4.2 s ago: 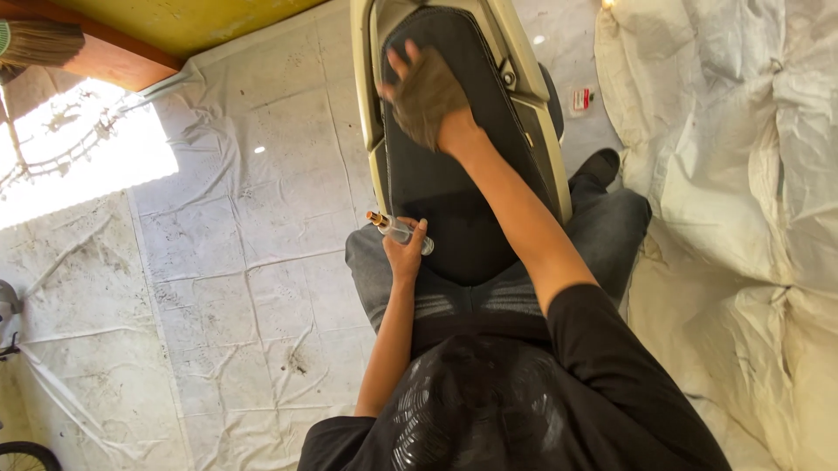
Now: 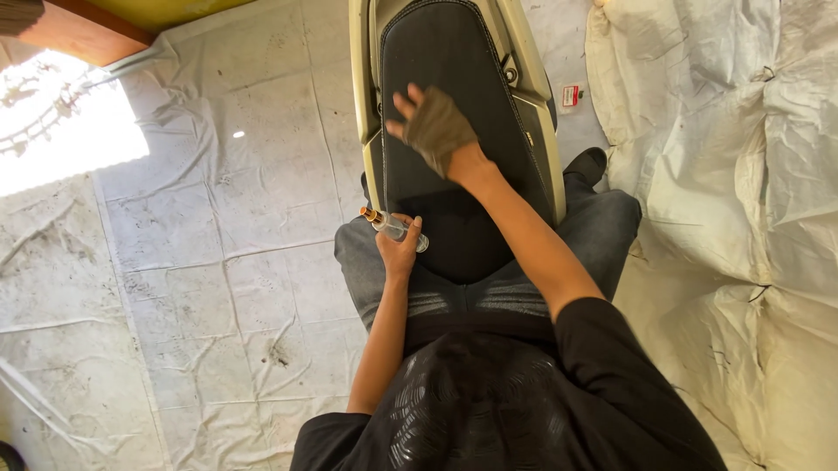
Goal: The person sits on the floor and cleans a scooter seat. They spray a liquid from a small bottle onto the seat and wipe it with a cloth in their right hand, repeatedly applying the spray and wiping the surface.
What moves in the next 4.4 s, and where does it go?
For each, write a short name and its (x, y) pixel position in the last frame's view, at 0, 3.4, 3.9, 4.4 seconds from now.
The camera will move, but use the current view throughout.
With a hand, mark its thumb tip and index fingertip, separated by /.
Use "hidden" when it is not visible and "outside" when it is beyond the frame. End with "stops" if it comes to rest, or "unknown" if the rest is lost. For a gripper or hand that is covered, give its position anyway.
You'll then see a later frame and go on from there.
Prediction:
small clear spray bottle with gold nozzle: (393, 228) (396, 227) (397, 227) (420, 216)
brown wiping cloth: (437, 130) (453, 164) (457, 137) (480, 95)
left hand: (418, 218)/(412, 224) (421, 220)/(416, 229) (424, 217)/(420, 228) (444, 206)/(435, 213)
right hand: (413, 135)/(395, 124) (441, 168)/(413, 151) (458, 112)/(431, 90) (448, 96)/(431, 66)

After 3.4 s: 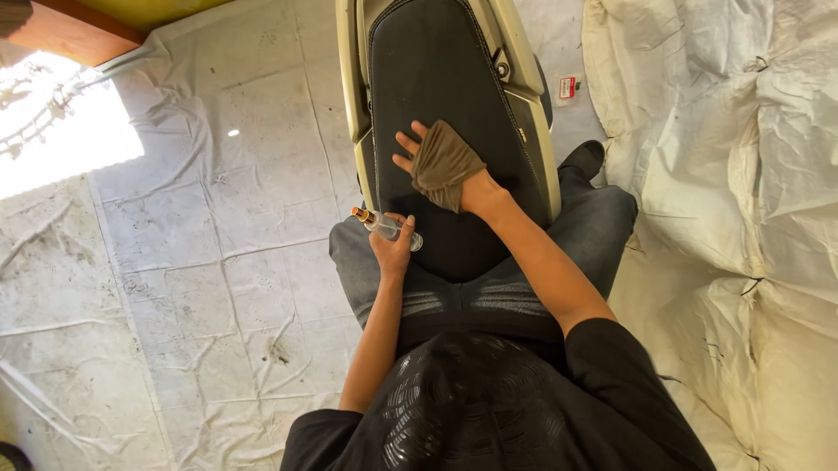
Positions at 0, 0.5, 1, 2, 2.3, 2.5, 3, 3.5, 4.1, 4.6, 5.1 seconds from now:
small clear spray bottle with gold nozzle: (386, 228) (387, 228) (411, 216) (436, 184) (443, 174) (445, 169) (439, 178) (438, 181) (442, 185) (434, 186) (437, 178)
brown wiping cloth: (443, 165) (445, 138) (469, 95) (504, 137) (495, 85) (494, 145) (483, 72) (465, 64) (483, 129) (476, 136) (450, 41)
left hand: (411, 220)/(407, 230) (414, 218)/(410, 228) (435, 206)/(426, 214) unknown
right hand: (431, 169)/(403, 151) (446, 113)/(419, 92) (438, 97)/(421, 66) (511, 118)/(488, 104) (468, 83)/(457, 46) (461, 140)/(447, 117) (453, 78)/(442, 42) (437, 76)/(421, 43) (452, 135)/(443, 106) (447, 137)/(433, 104) (422, 48)/(407, 17)

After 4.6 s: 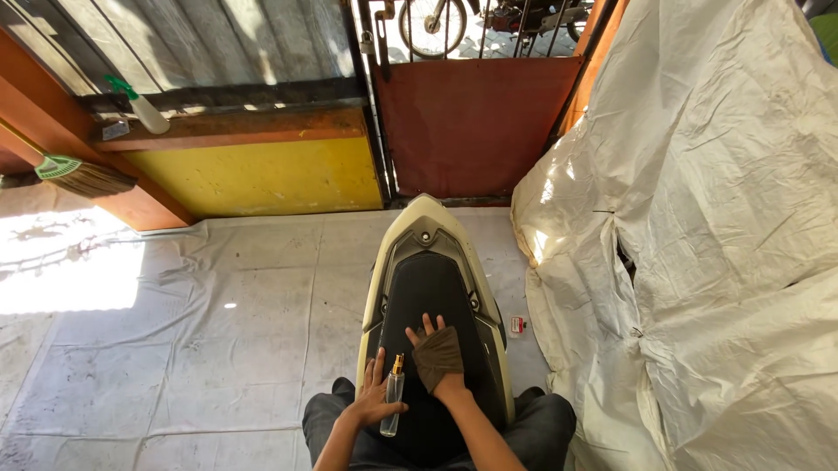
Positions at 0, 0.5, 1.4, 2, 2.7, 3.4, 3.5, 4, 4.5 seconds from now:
brown wiping cloth: (437, 357) (428, 286) (446, 358) (437, 326) (430, 324) (420, 311) (438, 337) (422, 297) (442, 335)
right hand: (414, 353)/(409, 326) (408, 286)/(402, 266) (422, 353)/(416, 328) (415, 322)/(409, 300) (409, 324)/(401, 301) (401, 314)/(392, 294) (413, 337)/(405, 315) (404, 300)/(392, 279) (418, 336)/(409, 316)

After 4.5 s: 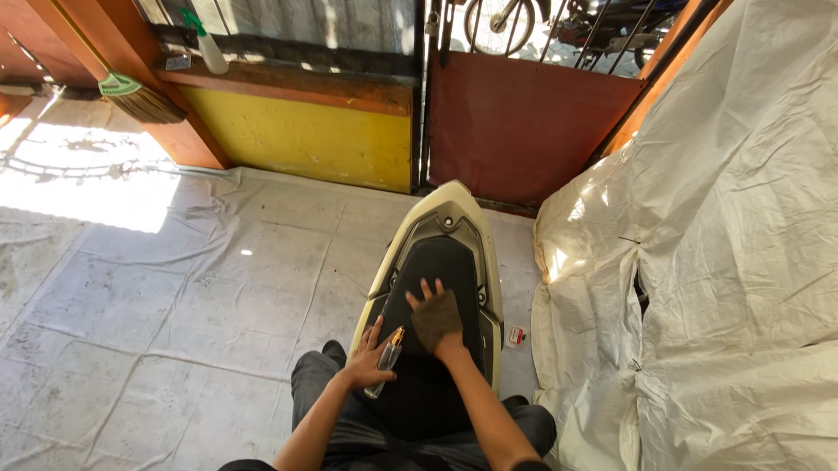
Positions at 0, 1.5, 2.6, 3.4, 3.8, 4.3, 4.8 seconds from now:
brown wiping cloth: (436, 319) (435, 312) (433, 318) (439, 351) (427, 300) (432, 302) (439, 345)
right hand: (413, 314)/(409, 293) (413, 306)/(410, 286) (412, 307)/(410, 285) (419, 346)/(410, 320) (408, 298)/(400, 275) (411, 301)/(405, 279) (415, 339)/(411, 312)

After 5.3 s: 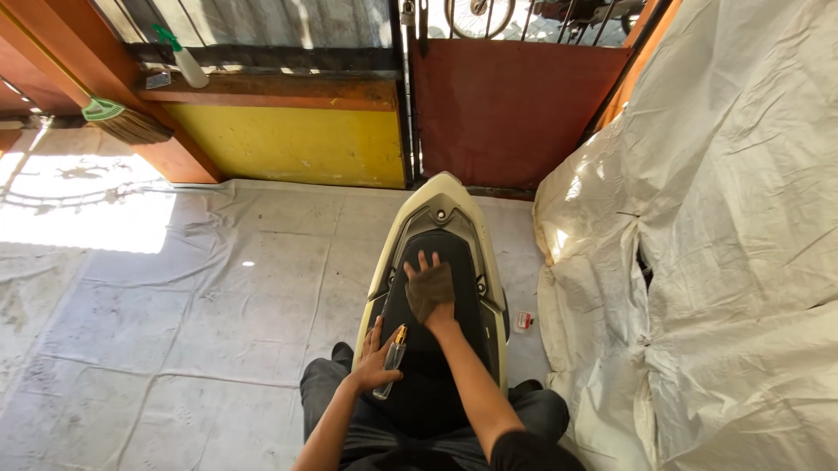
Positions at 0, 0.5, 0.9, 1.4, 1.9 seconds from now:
brown wiping cloth: (429, 292) (431, 293) (440, 327) (420, 274) (443, 323)
right hand: (411, 289)/(409, 265) (411, 294)/(403, 271) (420, 328)/(410, 303) (402, 277)/(394, 256) (425, 322)/(415, 299)

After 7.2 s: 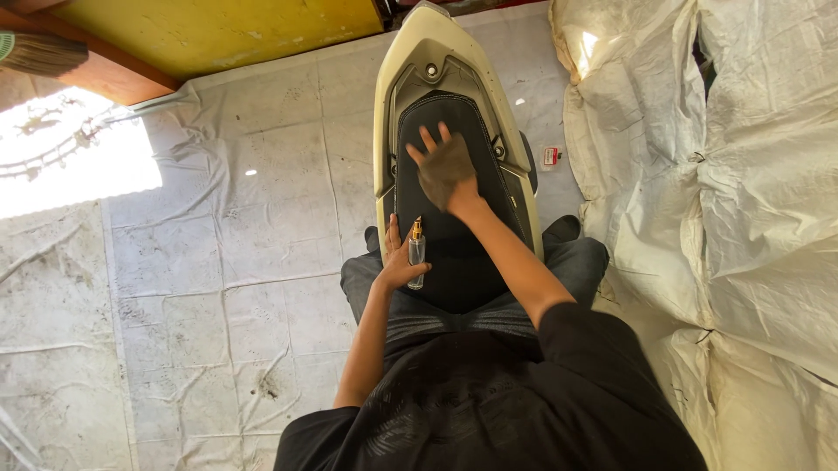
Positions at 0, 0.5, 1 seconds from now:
brown wiping cloth: (445, 171) (466, 216) (437, 156)
right hand: (425, 172)/(410, 150) (446, 212)/(429, 192) (420, 157)/(406, 136)

